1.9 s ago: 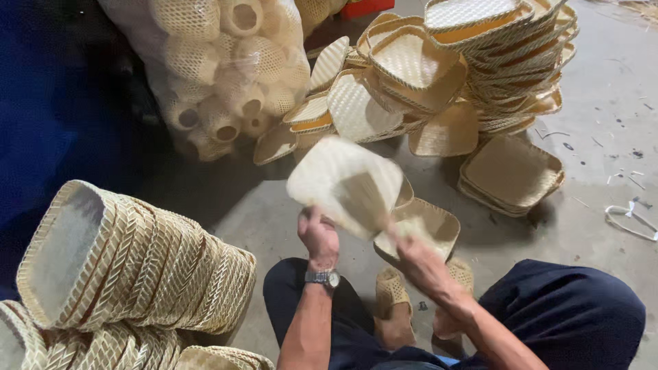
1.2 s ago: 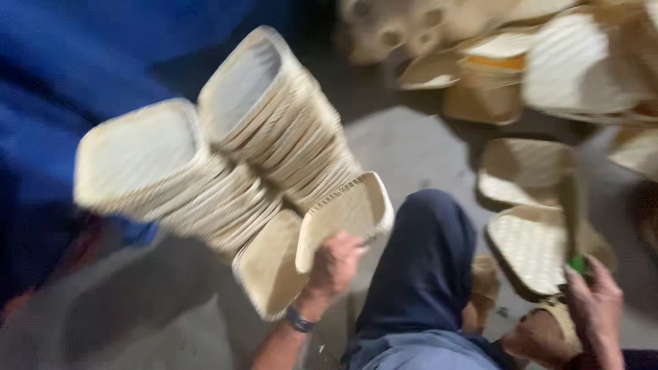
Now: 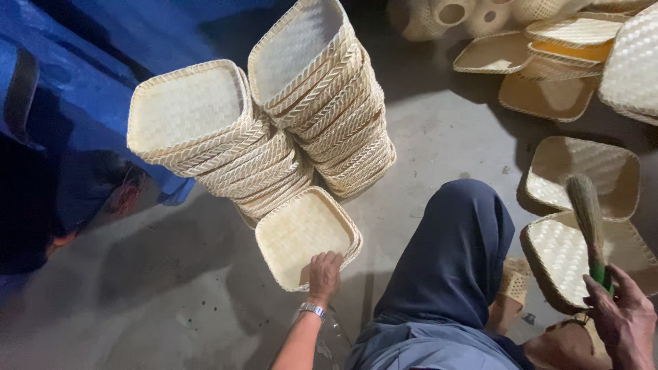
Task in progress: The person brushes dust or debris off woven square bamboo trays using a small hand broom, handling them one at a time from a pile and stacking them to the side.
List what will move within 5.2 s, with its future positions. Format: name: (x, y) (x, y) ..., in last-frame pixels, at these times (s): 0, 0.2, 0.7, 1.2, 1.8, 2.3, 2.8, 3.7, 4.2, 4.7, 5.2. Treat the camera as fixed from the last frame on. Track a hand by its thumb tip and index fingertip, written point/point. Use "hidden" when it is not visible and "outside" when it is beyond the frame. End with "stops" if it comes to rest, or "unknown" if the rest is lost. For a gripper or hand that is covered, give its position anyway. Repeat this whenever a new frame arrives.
small straw hand broom with green handle: (591, 231) (619, 228) outside outside outside outside outside outside outside outside (617, 225)
woven square bamboo tray: (305, 237) (308, 237) (426, 233) stops
woven square bamboo tray: (576, 259) (576, 259) (576, 259) (576, 259) (565, 255) (547, 237) (571, 211) (543, 153) (570, 209) (566, 192) (558, 186)
left hand: (337, 263)/(341, 259) (337, 262)/(342, 256) (419, 201)/(412, 178) (607, 267)/(589, 282) (615, 267)/(615, 280) (571, 214)/(570, 219) (562, 182)/(572, 176) (515, 156)/(525, 144) (539, 186)/(534, 167) (557, 206)/(566, 206) (547, 170)/(565, 164)
right hand: (587, 281)/(609, 270) (610, 279)/(630, 270) outside outside outside outside outside outside outside outside (634, 286)/(657, 254)

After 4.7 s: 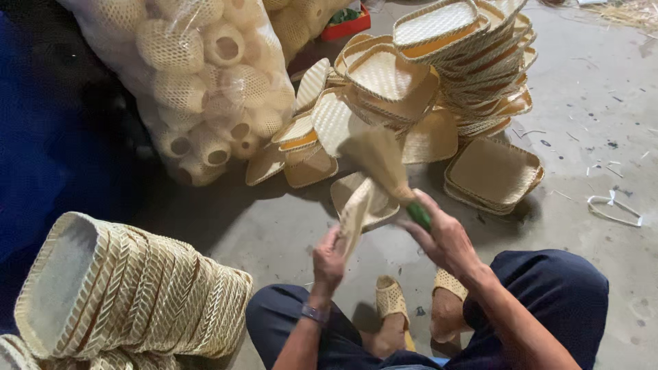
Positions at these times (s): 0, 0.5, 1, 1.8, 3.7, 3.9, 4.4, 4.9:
small straw hand broom with green handle: (389, 175) (364, 230) (395, 219) (536, 134) (396, 198) (412, 178) (481, 117) (478, 157)
woven square bamboo tray: (355, 219) (346, 220) (312, 204) (314, 221) outside outside hidden hidden
left hand: (341, 239)/(348, 234) (315, 226)/(322, 216) (273, 224)/(273, 212) (282, 235)/(281, 225) outside outside/(233, 369) (343, 198)/(340, 196) (349, 209)/(336, 216)
right hand: (407, 228)/(412, 203) (399, 255)/(389, 231) (421, 247)/(411, 232) (475, 202)/(491, 179) (426, 227)/(426, 213) (442, 215)/(444, 198) (481, 167)/(486, 156) (498, 204)/(502, 186)

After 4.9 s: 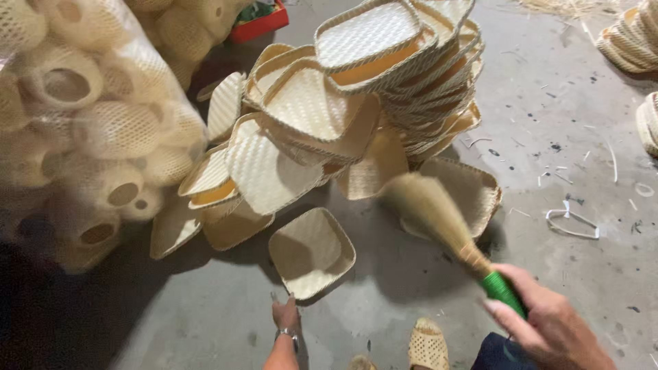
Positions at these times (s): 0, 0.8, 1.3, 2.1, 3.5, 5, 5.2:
small straw hand broom with green handle: (452, 231) (400, 287) (401, 278) (326, 369) (385, 353) outside outside
woven square bamboo tray: (311, 253) (319, 252) (345, 285) (287, 333) outside outside outside
left hand: (294, 285)/(279, 292) (311, 274)/(315, 282) (308, 313)/(316, 307) outside/(251, 363) outside outside outside
right hand: (492, 308)/(489, 273) (462, 341)/(450, 299) (444, 340)/(424, 297) outside outside outside outside

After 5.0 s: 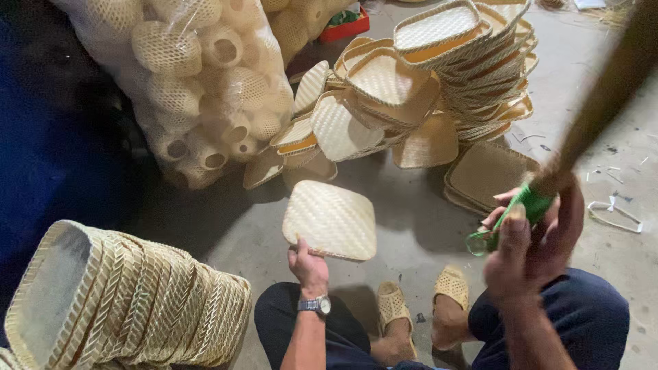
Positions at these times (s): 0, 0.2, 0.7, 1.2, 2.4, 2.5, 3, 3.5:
small straw hand broom with green handle: (581, 134) (369, 227) (412, 219) (389, 230) (382, 239) (382, 239) (392, 216) (471, 159)
woven square bamboo tray: (329, 220) (343, 210) (196, 268) outside outside outside outside outside
left hand: (299, 233)/(300, 228) (309, 224)/(310, 218) (206, 306)/(205, 288) outside outside outside outside (259, 252)/(248, 232)
right hand: (494, 223)/(508, 198) (399, 263)/(395, 239) (421, 250)/(423, 237) (396, 250)/(402, 253) (401, 269)/(409, 252) (403, 269)/(409, 252) (413, 255)/(416, 234) (498, 210)/(504, 186)

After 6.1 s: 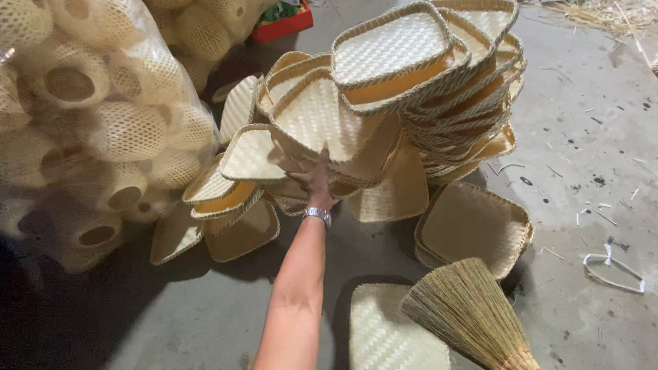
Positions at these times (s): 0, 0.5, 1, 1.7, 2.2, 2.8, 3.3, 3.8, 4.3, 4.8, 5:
small straw hand broom with green handle: hidden hidden hidden (493, 329) (511, 357) outside outside outside (378, 305) (375, 289) (255, 344)
woven square bamboo tray: (321, 115) (325, 134) (356, 268) outside outside outside outside outside outside outside outside
woven square bamboo tray: (355, 159) (364, 172) (355, 193) (355, 309) stops
left hand: (325, 145)/(286, 168) (326, 170)/(299, 175) (364, 306)/(351, 310) outside outside outside (154, 356)/(175, 325) (149, 341)/(179, 324) (193, 358)/(206, 335) outside outside/(211, 364)

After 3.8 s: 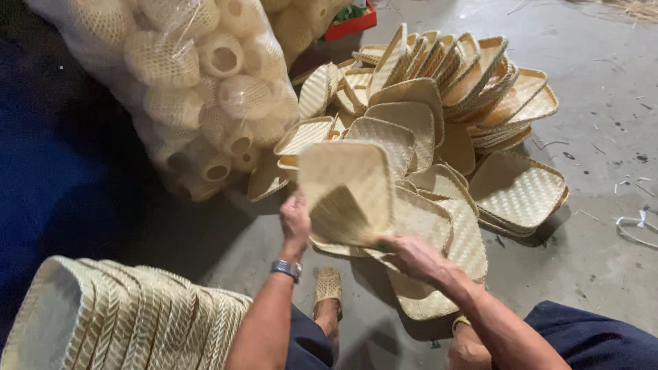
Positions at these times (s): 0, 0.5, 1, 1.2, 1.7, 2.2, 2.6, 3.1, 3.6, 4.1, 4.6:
small straw hand broom with green handle: (347, 221) (436, 190) (438, 162) (364, 191) (361, 182) (330, 235) (550, 137) (397, 246) (414, 262) (408, 264) (416, 255)
woven square bamboo tray: (345, 192) (373, 224) (364, 204) (337, 225) (339, 217) (297, 187) (299, 205) (276, 214) outside outside outside
left hand: (301, 189)/(310, 192) (323, 203)/(325, 199) (375, 235)/(374, 232) (335, 202)/(342, 194) (308, 200)/(314, 188) (255, 194)/(260, 188) (254, 196)/(259, 192) (270, 202)/(266, 194) outside outside outside
right hand: (390, 243)/(383, 231) (425, 230)/(428, 223) (426, 207)/(428, 209) (397, 239)/(395, 217) (398, 230)/(401, 202) (371, 269)/(363, 253) (482, 201)/(497, 177) (408, 270)/(404, 262) (420, 278)/(425, 281) (420, 289)/(424, 283) (436, 285)/(437, 280)

